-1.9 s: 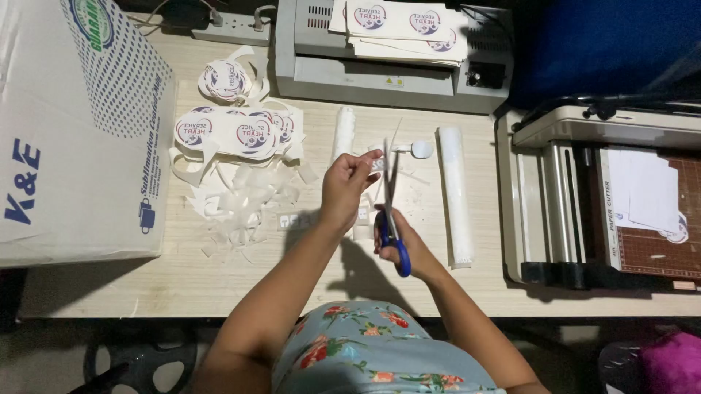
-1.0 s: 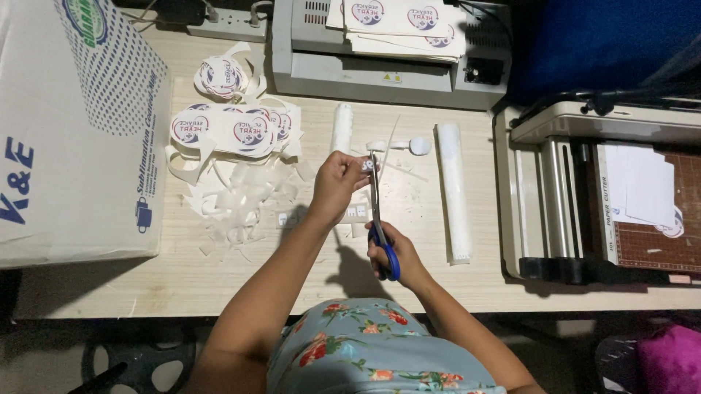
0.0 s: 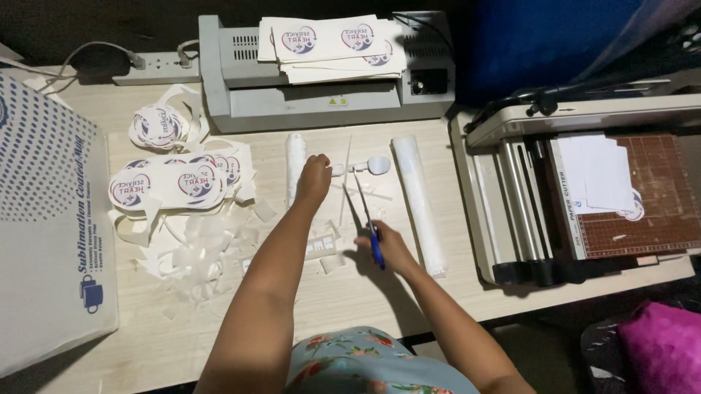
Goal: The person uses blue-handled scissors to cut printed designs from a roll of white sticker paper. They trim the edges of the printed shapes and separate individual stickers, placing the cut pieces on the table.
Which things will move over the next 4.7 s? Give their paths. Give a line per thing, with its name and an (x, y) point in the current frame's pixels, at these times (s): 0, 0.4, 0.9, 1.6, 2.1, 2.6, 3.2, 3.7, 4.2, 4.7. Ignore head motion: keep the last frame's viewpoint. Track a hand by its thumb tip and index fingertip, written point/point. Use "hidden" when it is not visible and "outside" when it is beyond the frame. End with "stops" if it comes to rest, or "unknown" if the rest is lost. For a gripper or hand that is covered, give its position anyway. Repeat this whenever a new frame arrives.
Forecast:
blue-handled scissors: (370, 224) (376, 203) (339, 213) (335, 237) (396, 199) (387, 197) (367, 235) (349, 263) stops
translucent COMPLETER strip: (298, 254) (298, 254) (282, 267) (311, 255) (378, 208) (370, 207) (313, 173) (315, 161) (312, 165) (308, 166)
thin film offcuts: (353, 184) (341, 185) (309, 221) hidden hidden (273, 309) (238, 296) stops
left hand: (329, 168)/(326, 165) (338, 209)/(347, 191) (329, 295)/(324, 259) (314, 266)/(315, 251) (359, 289)/(357, 250) (262, 279)/(248, 267) (328, 205)/(325, 212) (329, 200)/(320, 205) stops
right hand: (354, 240)/(367, 227) (358, 219)/(376, 203) (355, 233)/(347, 205) (326, 261)/(328, 237) (381, 220)/(385, 200) (372, 220)/(379, 197) (351, 263)/(357, 228) (347, 302)/(337, 263) (346, 303)/(335, 266) (337, 296)/(337, 270)

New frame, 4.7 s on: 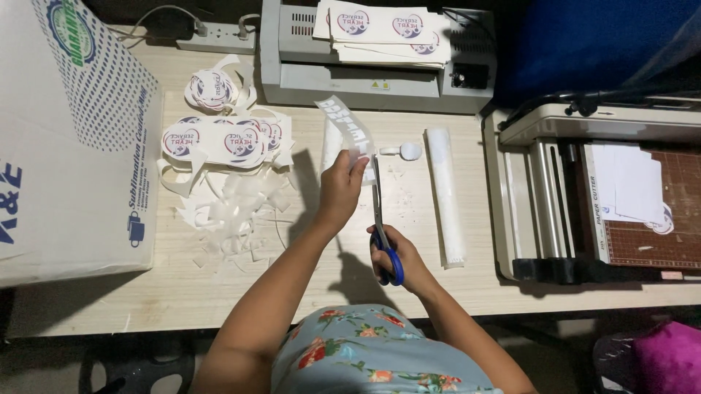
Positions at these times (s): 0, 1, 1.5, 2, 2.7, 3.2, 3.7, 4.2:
blue-handled scissors: (379, 222) (386, 214) (390, 205) (391, 199) (406, 187) (435, 185) (399, 174) (400, 158)
translucent COMPLETER strip: (353, 134) (377, 140) (383, 146) (383, 153) (392, 182) (387, 222) (360, 224) (366, 175)
left hand: (367, 160)/(359, 167) (381, 177)/(382, 186) (384, 190)/(382, 197) (381, 197)/(380, 204) (381, 225)/(381, 229) (354, 246)/(359, 251) (327, 223)/(317, 223) (332, 143)/(323, 134)
right hand: (368, 251)/(368, 233) (375, 233)/(372, 219) (378, 220)/(374, 209) (382, 214)/(377, 205) (399, 202)/(389, 197) (415, 208)/(423, 188) (397, 213)/(389, 185) (376, 187)/(382, 163)

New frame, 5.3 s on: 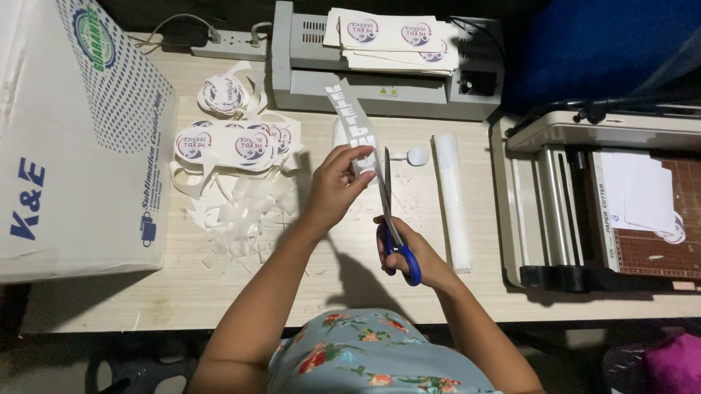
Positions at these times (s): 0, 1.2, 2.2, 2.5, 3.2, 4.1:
blue-handled scissors: (389, 221) (387, 217) (393, 209) (399, 203) (405, 199) (417, 194)
translucent COMPLETER strip: (355, 123) (362, 130) (378, 146) (388, 157) (392, 199) (348, 173)
left hand: (375, 175)/(373, 149) (376, 176)/(377, 149) (381, 208)/(386, 185) (386, 221)/(393, 199) (389, 257)/(394, 237) (350, 143)/(352, 148)
right hand: (391, 262)/(373, 222) (380, 249)/(374, 227) (382, 232)/(379, 220) (389, 225)/(384, 214) (396, 214)/(390, 206) (397, 214)/(414, 193)

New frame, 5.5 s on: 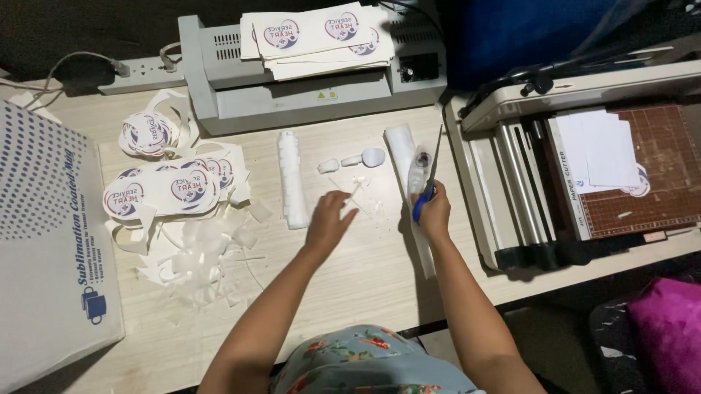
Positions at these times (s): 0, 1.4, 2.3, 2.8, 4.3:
blue-handled scissors: (430, 181) (351, 177) (309, 268) (311, 268) (361, 190)
translucent COMPLETER 2026 strip: (419, 202) (243, 262) (228, 300) (232, 295) (300, 269)
left hand: (356, 211)/(348, 195) (284, 221)/(289, 221) (274, 228)/(278, 211) (273, 228)/(277, 208) (316, 241)/(312, 231)
right hand: (412, 194)/(429, 182) (325, 205)/(339, 179) (312, 328)/(304, 266) (301, 315)/(306, 276) (336, 217)/(347, 193)

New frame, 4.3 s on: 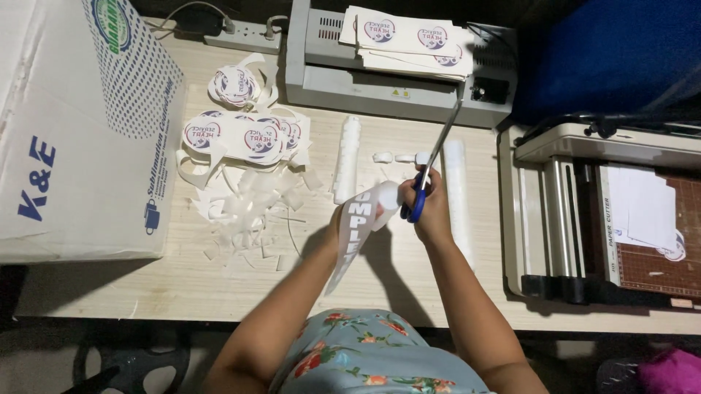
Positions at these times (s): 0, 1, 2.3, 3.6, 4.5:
blue-handled scissors: (429, 166) (443, 153) (377, 221) (394, 209) (438, 181)
translucent COMPLETER 2026 strip: (355, 224) (315, 180) (292, 188) (290, 199) (356, 199)
left hand: (366, 211)/(363, 203) (404, 229)/(400, 215) (367, 177)/(365, 171) (345, 190)/(343, 186) (395, 217)/(397, 228)
right hand: (402, 184)/(414, 168) (413, 177)/(427, 156) (376, 268)/(363, 224) (377, 232)/(379, 212) (415, 202)/(424, 184)

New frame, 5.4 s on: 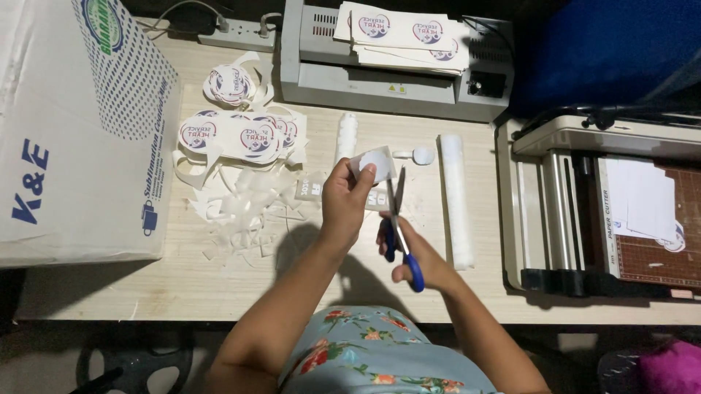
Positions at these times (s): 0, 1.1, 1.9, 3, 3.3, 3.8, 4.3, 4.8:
blue-handled scissors: (394, 221) (390, 210) (394, 206) (400, 206) (407, 206) (405, 210) (405, 215) (402, 215)
film piece with round white sticker: (373, 165) (377, 170) (382, 173) (388, 176) (389, 177) (387, 179) (381, 182) (376, 175)
left hand: (372, 166)/(373, 174) (384, 175)/(387, 184) (391, 177)/(389, 190) (393, 181)/(397, 178) (394, 183)/(399, 182) (394, 185)/(399, 187) (388, 188)/(396, 183) (382, 182)/(391, 175)
right hand: (399, 280)/(378, 214) (393, 268)/(373, 208) (398, 266)/(375, 209) (404, 266)/(379, 207) (407, 272)/(385, 205) (411, 274)/(384, 207) (404, 274)/(390, 218) (397, 268)/(388, 218)

